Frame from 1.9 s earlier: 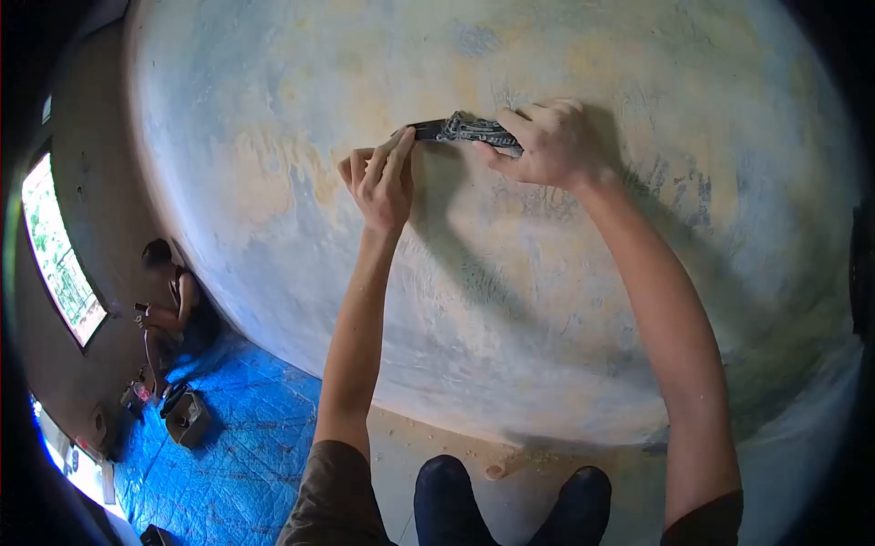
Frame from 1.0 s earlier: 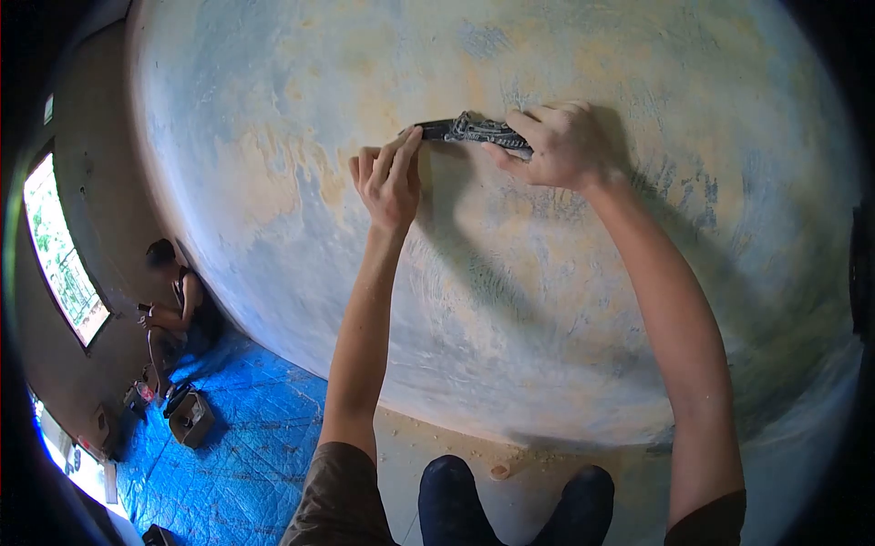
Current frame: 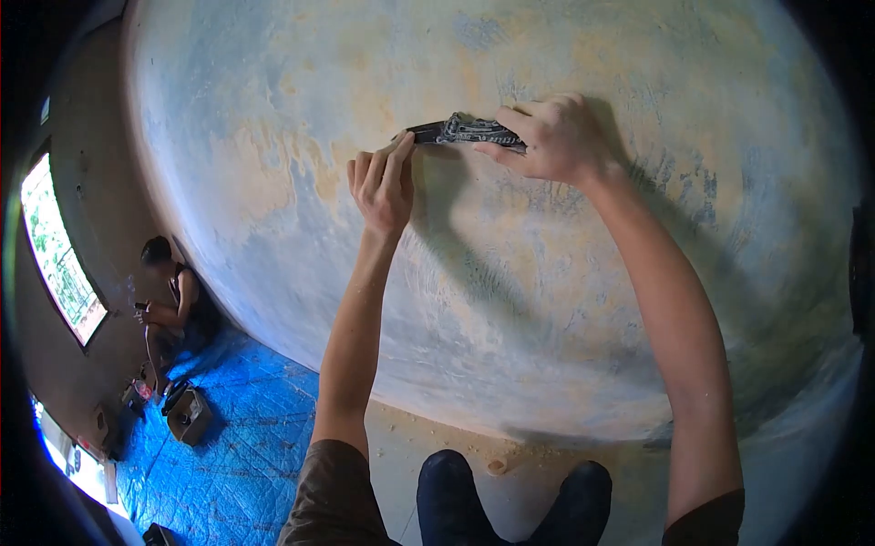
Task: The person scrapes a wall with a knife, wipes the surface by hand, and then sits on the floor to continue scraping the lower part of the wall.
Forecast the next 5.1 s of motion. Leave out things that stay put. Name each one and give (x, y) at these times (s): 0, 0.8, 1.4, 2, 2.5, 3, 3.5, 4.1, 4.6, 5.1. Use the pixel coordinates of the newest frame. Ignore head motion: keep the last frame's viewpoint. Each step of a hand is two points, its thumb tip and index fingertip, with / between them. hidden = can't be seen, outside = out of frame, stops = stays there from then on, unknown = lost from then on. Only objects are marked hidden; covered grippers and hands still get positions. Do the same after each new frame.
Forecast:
black folding knife: (466, 128) (467, 132) (464, 116) (463, 127) (443, 119) (443, 116) (446, 116) (443, 109) (447, 115) (442, 105)
left hand: (406, 149)/(409, 133) (408, 150)/(411, 134) (405, 132)/(408, 116) (404, 148)/(407, 134) (393, 152)/(389, 133) (396, 146)/(391, 131) (398, 140)/(393, 129) (397, 132)/(392, 123) (400, 138)/(394, 129) (395, 127)/(390, 117)
right hand: (484, 146)/(506, 127) (481, 148)/(506, 125) (478, 137)/(505, 115) (481, 145)/(504, 120) (464, 132)/(487, 110) (457, 132)/(484, 103) (458, 130)/(486, 103) (456, 128)/(484, 101) (460, 129)/(489, 102) (459, 121)/(485, 97)

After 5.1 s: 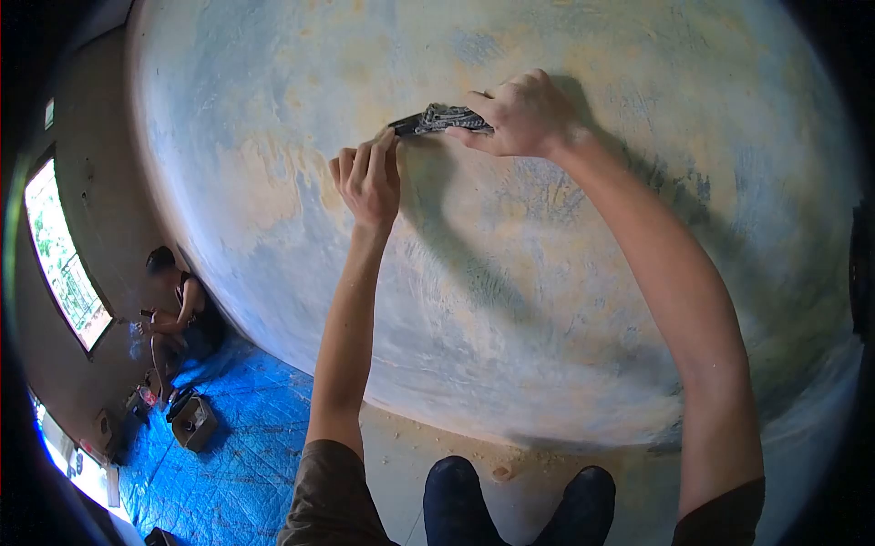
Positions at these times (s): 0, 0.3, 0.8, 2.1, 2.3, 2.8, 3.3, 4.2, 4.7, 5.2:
left hand: (396, 139)/(391, 130) (400, 149)/(396, 139) (393, 135)/(390, 124) (397, 148)/(396, 139) (396, 139)/(394, 129) (392, 128)/(389, 117) (393, 127)/(390, 116) (397, 116)/(393, 111) (395, 119)/(392, 114) (396, 122)/(394, 118)

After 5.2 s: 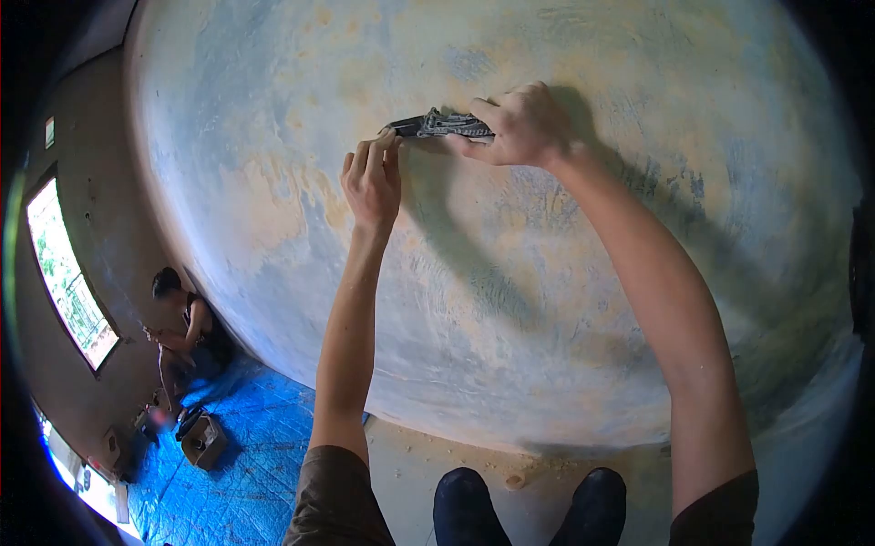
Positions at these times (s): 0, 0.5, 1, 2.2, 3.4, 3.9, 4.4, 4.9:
black folding knife: (440, 124) (439, 112) (439, 108) (443, 110) (446, 107) (453, 116) stops
left hand: (396, 141)/(394, 137) (395, 125)/(392, 120) (393, 123)/(389, 116) (396, 121)/(394, 115) (395, 116)/(394, 107) (400, 125)/(398, 118) stops
right hand: (453, 143)/(466, 111) (455, 128)/(481, 112) (453, 128)/(463, 98) (456, 125)/(488, 113) (473, 133)/(486, 106) (477, 137)/(489, 111) (477, 143)/(495, 118) (476, 141)/(497, 122)

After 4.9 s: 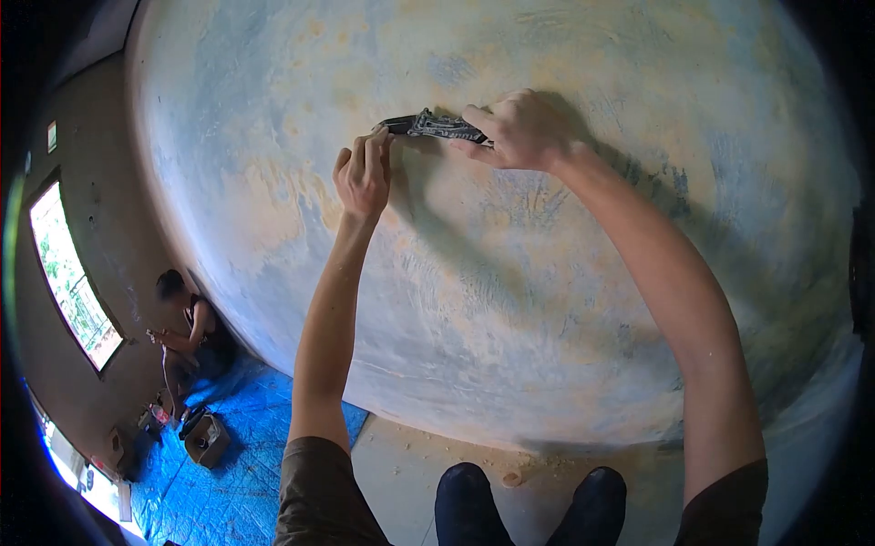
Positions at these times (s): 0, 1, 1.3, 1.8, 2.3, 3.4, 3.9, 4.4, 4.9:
black folding knife: (433, 126) (422, 95) (424, 102) (424, 106) (423, 109) (434, 158) (432, 153) (428, 148) (434, 156)
left hand: (387, 136)/(384, 129) (485, 234)/(468, 184) (403, 187)/(363, 164) (406, 183)/(367, 158) (424, 185)/(383, 157) (431, 211)/(398, 178) (431, 202)/(395, 170) (428, 195)/(394, 162) (431, 209)/(400, 173)
right hand: (457, 144)/(479, 126) (450, 126)/(475, 104) (451, 129)/(472, 108) (448, 129)/(476, 114) (446, 131)/(475, 114) (459, 170)/(483, 147) (456, 170)/(474, 143) (454, 166)/(476, 140) (456, 171)/(479, 147)

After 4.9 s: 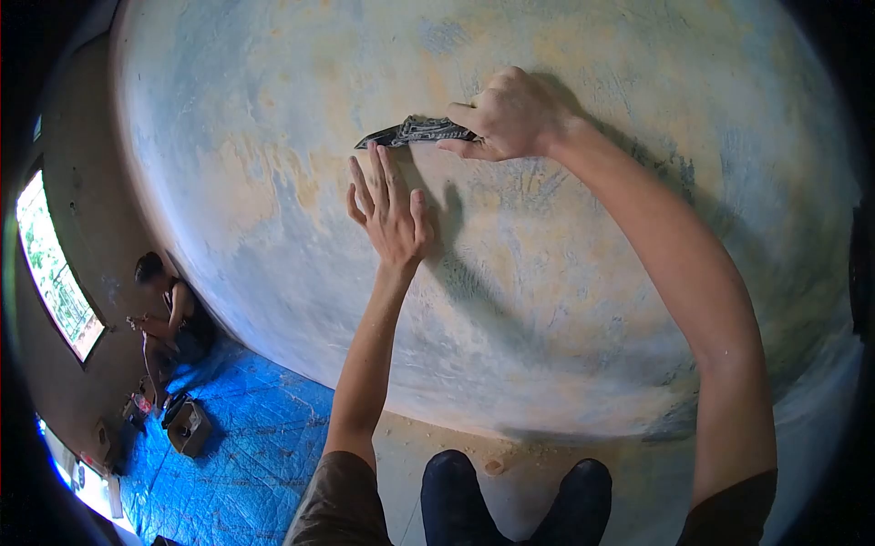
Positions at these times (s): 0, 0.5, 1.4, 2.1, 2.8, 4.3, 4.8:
black folding knife: (420, 130) (415, 122) (418, 119) (412, 105) (417, 156) (410, 158) (408, 155)
left hand: (414, 187)/(381, 148) (408, 179)/(376, 140) (406, 171)/(380, 128) (403, 157)/(377, 116) (429, 280)/(389, 247) (412, 223)/(377, 177) (408, 221)/(375, 172)
right hand: (444, 146)/(471, 120) (443, 143)/(475, 118) (443, 140)/(473, 116) (437, 132)/(467, 106) (445, 164)/(465, 129) (441, 169)/(469, 141) (441, 169)/(469, 141)

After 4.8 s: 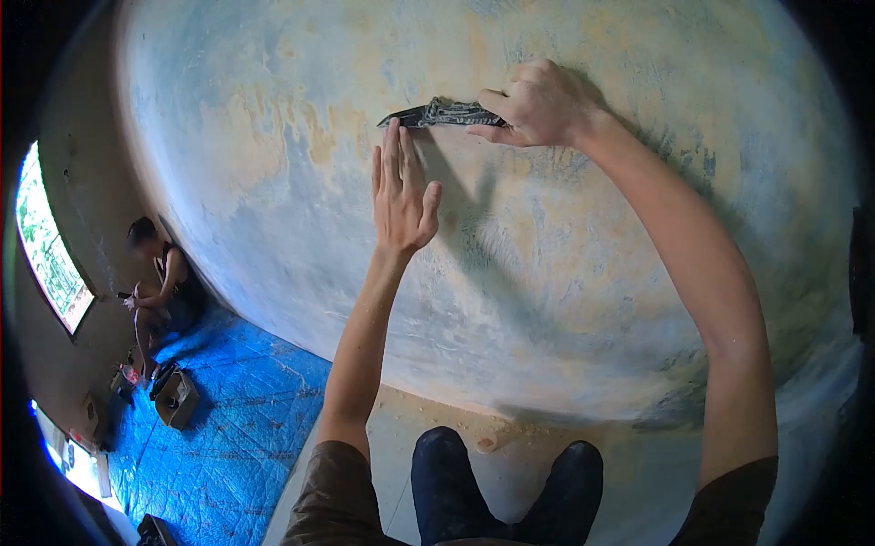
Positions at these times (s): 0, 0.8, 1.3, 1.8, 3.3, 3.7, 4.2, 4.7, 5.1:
black folding knife: (443, 112) (449, 118) (449, 112) (449, 107) (457, 112) (457, 111) (458, 100) (538, 171) (633, 392)
left hand: (437, 179)/(404, 126) (443, 185)/(409, 134) (442, 176)/(409, 127) (443, 167)/(410, 121) (453, 180)/(419, 128) (447, 174)/(417, 123) (449, 158)/(416, 108) (433, 165)/(403, 125) (512, 170)/(505, 112)
right hand: (475, 130)/(506, 106) (475, 135)/(509, 109) (475, 133)/(514, 111) (476, 123)/(510, 106) (488, 123)/(500, 101) (486, 129)/(477, 92) (486, 121)/(521, 110) (564, 204)/(574, 201) (650, 412)/(628, 435)

